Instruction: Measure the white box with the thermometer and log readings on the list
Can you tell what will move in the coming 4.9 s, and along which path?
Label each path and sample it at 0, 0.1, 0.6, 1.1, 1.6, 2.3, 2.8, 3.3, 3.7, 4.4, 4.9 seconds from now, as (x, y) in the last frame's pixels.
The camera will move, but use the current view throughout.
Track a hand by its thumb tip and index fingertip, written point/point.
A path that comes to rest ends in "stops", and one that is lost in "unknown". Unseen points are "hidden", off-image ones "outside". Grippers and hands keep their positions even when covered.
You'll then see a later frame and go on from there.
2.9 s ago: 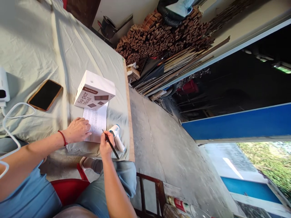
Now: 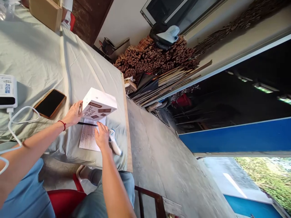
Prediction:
white infrared thermometer: (114, 142) (114, 142) (114, 142) (114, 142) (114, 142) (114, 142) (114, 142) (114, 142) (114, 142) (114, 142) (112, 134)
black pen: (88, 124) (88, 127) (116, 148) (111, 147) (110, 148) (112, 147) (112, 148) (112, 148) (113, 148) (87, 127) (87, 126)
left hand: (83, 114)/(84, 103) (82, 114)/(84, 103) (91, 142)/(90, 143) (90, 145)/(90, 145) (90, 145)/(90, 146) (90, 145)/(90, 145) (90, 145)/(89, 145) (91, 145)/(90, 145) (91, 145)/(89, 145) (84, 115)/(83, 98) (87, 107)/(86, 106)
right hand: (96, 129)/(95, 123) (94, 130)/(92, 127) (105, 142)/(103, 142) (99, 142)/(98, 143) (99, 142)/(97, 143) (100, 142)/(98, 144) (101, 142)/(99, 143) (100, 142)/(99, 144) (101, 142)/(100, 144) (96, 128)/(94, 124) (110, 136)/(111, 136)

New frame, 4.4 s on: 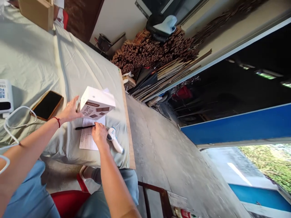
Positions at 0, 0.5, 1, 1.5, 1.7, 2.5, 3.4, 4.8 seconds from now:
white infrared thermometer: (114, 140) (112, 132) (104, 106) (102, 105) (105, 108) (114, 139) stops
black pen: (86, 127) (86, 126) (86, 126) (86, 126) (86, 126) (89, 127) (110, 149) (111, 150)
left hand: (83, 115)/(80, 98) (85, 107)/(83, 106) (85, 107)/(84, 106) (84, 107)/(83, 104) (84, 109)/(82, 101) (81, 130)/(80, 130) (90, 156)/(90, 150) (90, 155)/(90, 150)
right hand: (96, 127)/(94, 123) (110, 134)/(111, 134) (100, 107)/(99, 109) (97, 107)/(97, 109) (100, 111)/(99, 111) (105, 141)/(106, 135) (100, 142)/(99, 144) (101, 143)/(100, 145)

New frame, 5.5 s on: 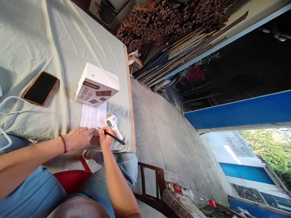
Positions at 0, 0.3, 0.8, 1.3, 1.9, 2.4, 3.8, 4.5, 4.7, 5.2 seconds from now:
white Super Meal box: (96, 85) (96, 85) (95, 89) (93, 85) (90, 84) (92, 85) (97, 85) stops
white infrared thermometer: (115, 127) (115, 127) (115, 127) (112, 124) (101, 90) (102, 92) (112, 125) stops
black pen: (112, 136) (113, 137) (84, 113) (84, 108) (84, 108) (84, 108) (100, 127) (110, 137) stops
left hand: (89, 142)/(89, 136) (89, 141)/(89, 137) (79, 103)/(76, 87) (82, 96)/(80, 90) (82, 97)/(81, 96) (82, 98)/(81, 93) (99, 143)/(93, 144) (89, 141)/(91, 140) stops
right hand: (102, 129)/(101, 131) (103, 129)/(102, 130) (93, 115)/(94, 109) (110, 126)/(112, 123) (99, 91)/(97, 91) (98, 92)/(97, 94) (99, 125)/(96, 122) (100, 131)/(98, 131) stops

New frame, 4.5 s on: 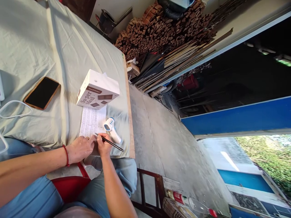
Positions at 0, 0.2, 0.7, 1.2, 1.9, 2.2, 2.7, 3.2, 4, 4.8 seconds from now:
white infrared thermometer: (112, 130) (112, 130) (112, 130) (112, 130) (112, 130) (112, 130) (112, 130) (111, 127) (103, 98) (105, 105)
black pen: (110, 142) (109, 142) (109, 142) (110, 142) (111, 143) (111, 143) (101, 131) (83, 121) stops
left hand: (89, 146)/(90, 145) (88, 146)/(90, 144) (88, 146)/(90, 145) (88, 146)/(91, 146) (88, 146)/(90, 146) (88, 146)/(90, 146) (89, 146)/(85, 144) (82, 105)/(80, 91) (84, 100)/(83, 98) (82, 104)/(82, 94)
right hand: (100, 136)/(98, 136) (99, 135)/(97, 136) (100, 136)/(98, 136) (100, 136)/(98, 137) (101, 136)/(99, 137) (101, 136)/(100, 137) (102, 124)/(100, 120) (103, 123)/(109, 116) (98, 99)/(98, 100) (102, 106)/(99, 108)

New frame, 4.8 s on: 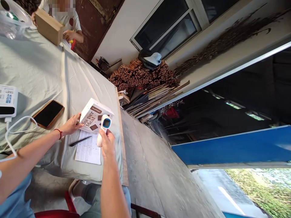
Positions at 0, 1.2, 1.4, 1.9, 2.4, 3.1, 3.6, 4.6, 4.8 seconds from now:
white infrared thermometer: (104, 128) (108, 154) (108, 154) (108, 154) (108, 154) (108, 154) (108, 154) (108, 153) (107, 150)
black pen: (80, 141) (106, 167) (107, 167) (106, 165) (106, 165) (106, 165) (107, 167) (79, 148) (79, 148)
left hand: (83, 124)/(83, 116) (85, 178)/(89, 172) (84, 169)/(87, 170) (85, 169)/(87, 168) (85, 169)/(89, 168) (84, 168)/(88, 166) (84, 168)/(88, 167) (89, 159)/(88, 157) (85, 130)/(84, 124)
right hand: (101, 128)/(98, 130) (102, 158)/(96, 154) (96, 158)/(95, 157) (95, 159)/(93, 158) (95, 158)/(94, 158) (96, 158)/(94, 159) (97, 159)/(95, 159) (101, 144)/(104, 140) (101, 151)/(109, 146)

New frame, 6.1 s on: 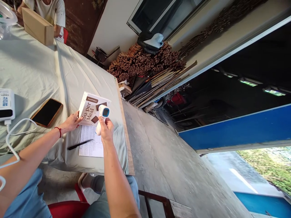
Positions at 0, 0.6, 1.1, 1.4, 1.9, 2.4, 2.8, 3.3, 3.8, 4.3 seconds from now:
white infrared thermometer: (102, 117) (109, 133) (110, 146) (114, 148) stops
black pen: (80, 144) (80, 144) (85, 145) (95, 162) (113, 159) stops
left hand: (86, 118)/(83, 119) (79, 121)/(80, 115) (81, 147)/(78, 147) (93, 166)/(89, 167) (90, 165)/(92, 164) (89, 166)/(92, 164) (90, 167)/(91, 165) stops
right hand: (100, 116)/(98, 118) (105, 138)/(109, 131) (106, 149)/(109, 146) (95, 152)/(94, 147) (99, 154)/(97, 153) (97, 153)/(95, 153) (97, 153)/(95, 154) stops

